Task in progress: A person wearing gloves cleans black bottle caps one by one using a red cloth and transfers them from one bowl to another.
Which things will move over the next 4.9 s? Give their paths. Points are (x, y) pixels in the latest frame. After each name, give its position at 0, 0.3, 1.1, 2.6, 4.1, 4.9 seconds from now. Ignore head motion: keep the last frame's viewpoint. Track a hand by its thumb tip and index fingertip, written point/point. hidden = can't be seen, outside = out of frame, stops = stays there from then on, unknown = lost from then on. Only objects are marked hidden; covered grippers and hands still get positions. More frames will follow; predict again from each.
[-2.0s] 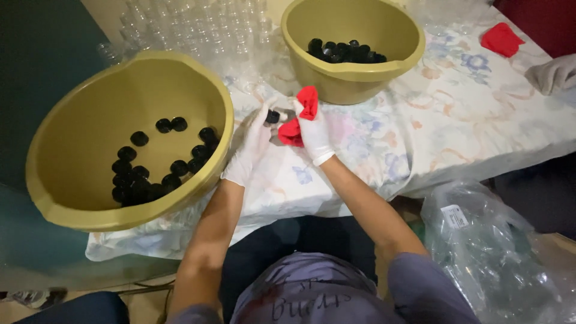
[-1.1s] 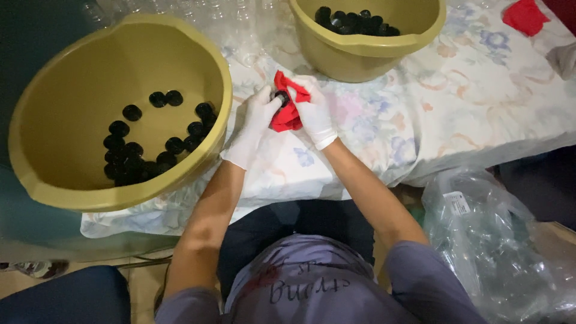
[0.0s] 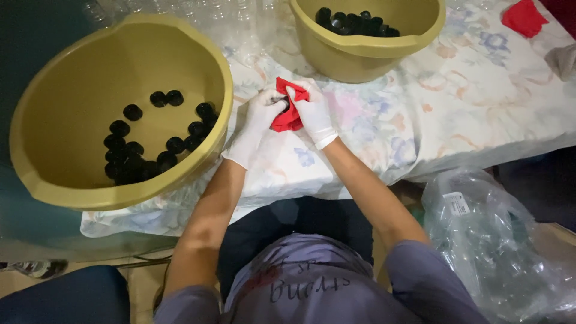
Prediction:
black bottle cap: (284, 103) (282, 98) (274, 90) (269, 84) (286, 84) (256, 74)
left hand: (287, 103)/(287, 96) (283, 95)/(280, 86) (276, 92)/(277, 88) (273, 91)/(268, 77) (284, 90)/(288, 93) (250, 72)/(258, 68)

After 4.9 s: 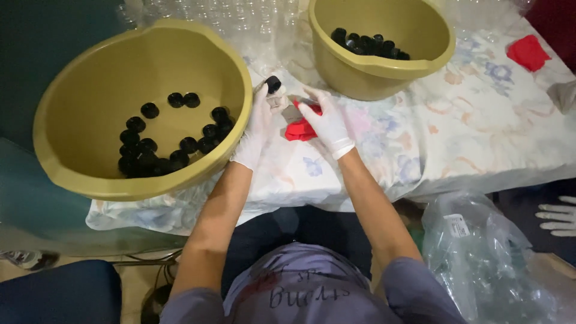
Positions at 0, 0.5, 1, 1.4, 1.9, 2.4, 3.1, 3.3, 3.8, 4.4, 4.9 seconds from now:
red cloth: (302, 124) (310, 110) (293, 109) (301, 118) stops
black bottle cap: (272, 85) (299, 99) hidden hidden hidden (303, 105) stops
left hand: (267, 83)/(274, 80) (300, 93)/(300, 88) (297, 100)/(299, 94) (305, 107)/(303, 101) (308, 111)/(310, 114) (310, 112)/(309, 113) (312, 114)/(309, 123) (307, 113)/(303, 122) (308, 111)/(308, 114) (305, 113)/(305, 116) (300, 108)/(299, 114)
right hand: (299, 107)/(303, 89) (324, 91)/(333, 75) (298, 104)/(299, 87) (298, 106)/(302, 95) (297, 110)/(297, 101) (296, 111)/(294, 102) (296, 111)/(296, 103) (295, 110)/(295, 100) (298, 111)/(297, 101) (294, 114)/(295, 101) (293, 113)/(296, 101)

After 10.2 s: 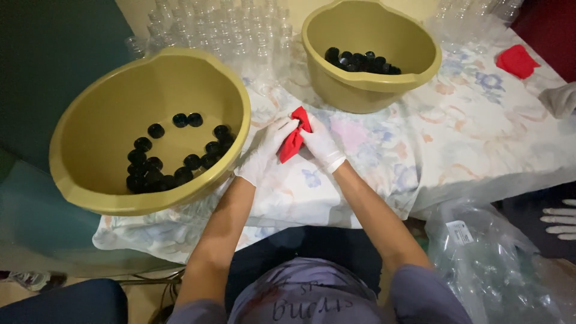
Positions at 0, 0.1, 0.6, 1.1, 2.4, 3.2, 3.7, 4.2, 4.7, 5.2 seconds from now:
red cloth: (294, 136) (296, 136) (297, 137) (295, 136) (296, 137) (297, 135) (297, 136) (295, 132) (299, 129) (304, 127)
black bottle cap: (297, 122) (299, 121) (298, 123) (293, 122) (293, 123) (294, 123) (298, 120) (285, 115) (273, 111) (284, 117)
left hand: (300, 125)/(301, 127) (301, 123)/(302, 126) (304, 125)/(302, 125) (302, 128)/(299, 127) (303, 125)/(301, 123) (302, 125)/(301, 123) (302, 119)/(300, 117) (296, 114)/(296, 114) (264, 98)/(285, 106) (282, 114)/(288, 113)
right hand: (291, 131)/(290, 119) (293, 131)/(293, 119) (292, 130)/(293, 115) (292, 131)/(291, 118) (292, 127)/(294, 121) (291, 122)/(292, 121) (294, 127)/(292, 127) (293, 123)/(293, 124) (297, 124)/(312, 93) (309, 119)/(318, 94)

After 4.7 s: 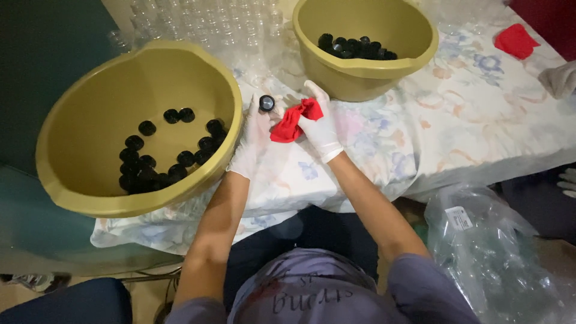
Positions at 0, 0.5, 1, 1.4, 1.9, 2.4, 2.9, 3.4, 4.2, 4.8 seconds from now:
red cloth: (293, 121) (298, 119) (289, 104) stops
black bottle cap: (266, 103) (278, 108) (274, 105) (293, 119) (360, 31) hidden hidden hidden hidden hidden
black bottle cap: (134, 142) (134, 142) (134, 142) (134, 142) (134, 142) (134, 142) (134, 142) (134, 142) (154, 109) (178, 69)
left hand: (256, 90)/(279, 97) (276, 106)/(282, 104) (272, 101)/(279, 93) (294, 113)/(294, 111) (282, 111)/(299, 113) (300, 117)/(299, 131) (285, 136)/(283, 127) (158, 115)/(147, 110) (157, 148)/(150, 144) (177, 77)/(189, 58)
right hand: (292, 115)/(307, 83) (304, 110)/(313, 83) (300, 105)/(306, 83) (286, 121)/(284, 113) (374, 28)/(358, 3) (316, 79)/(299, 71) (283, 118)/(280, 108) (287, 115)/(283, 105) (286, 114)/(281, 104) (281, 119)/(283, 99)

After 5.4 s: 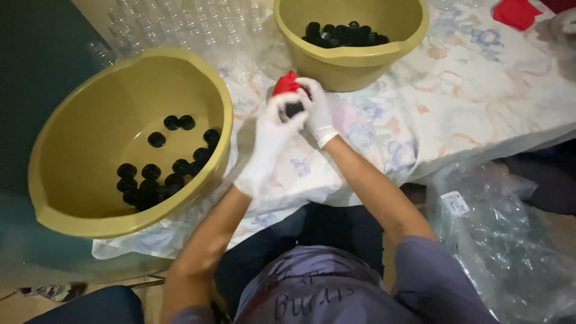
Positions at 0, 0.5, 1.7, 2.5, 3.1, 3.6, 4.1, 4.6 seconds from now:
red cloth: (286, 86) (290, 87) (277, 113) (284, 106) (283, 105) (275, 104) (277, 115) (289, 109)
black bottle cap: (293, 109) (273, 94) hidden hidden hidden hidden hidden (288, 103)
left hand: (308, 119)/(297, 98) (274, 92)/(276, 88) (283, 100)/(283, 102) (291, 107)/(289, 100) (289, 105)/(292, 114) (287, 106)/(285, 103) (280, 97)/(284, 94) (296, 113)/(286, 100)
right hand: (298, 92)/(298, 79) (300, 84)/(301, 73) (288, 101)/(289, 105) (293, 91)/(291, 93) (291, 93)/(291, 103) (285, 98)/(284, 97) (278, 117)/(282, 106) (295, 92)/(291, 98)

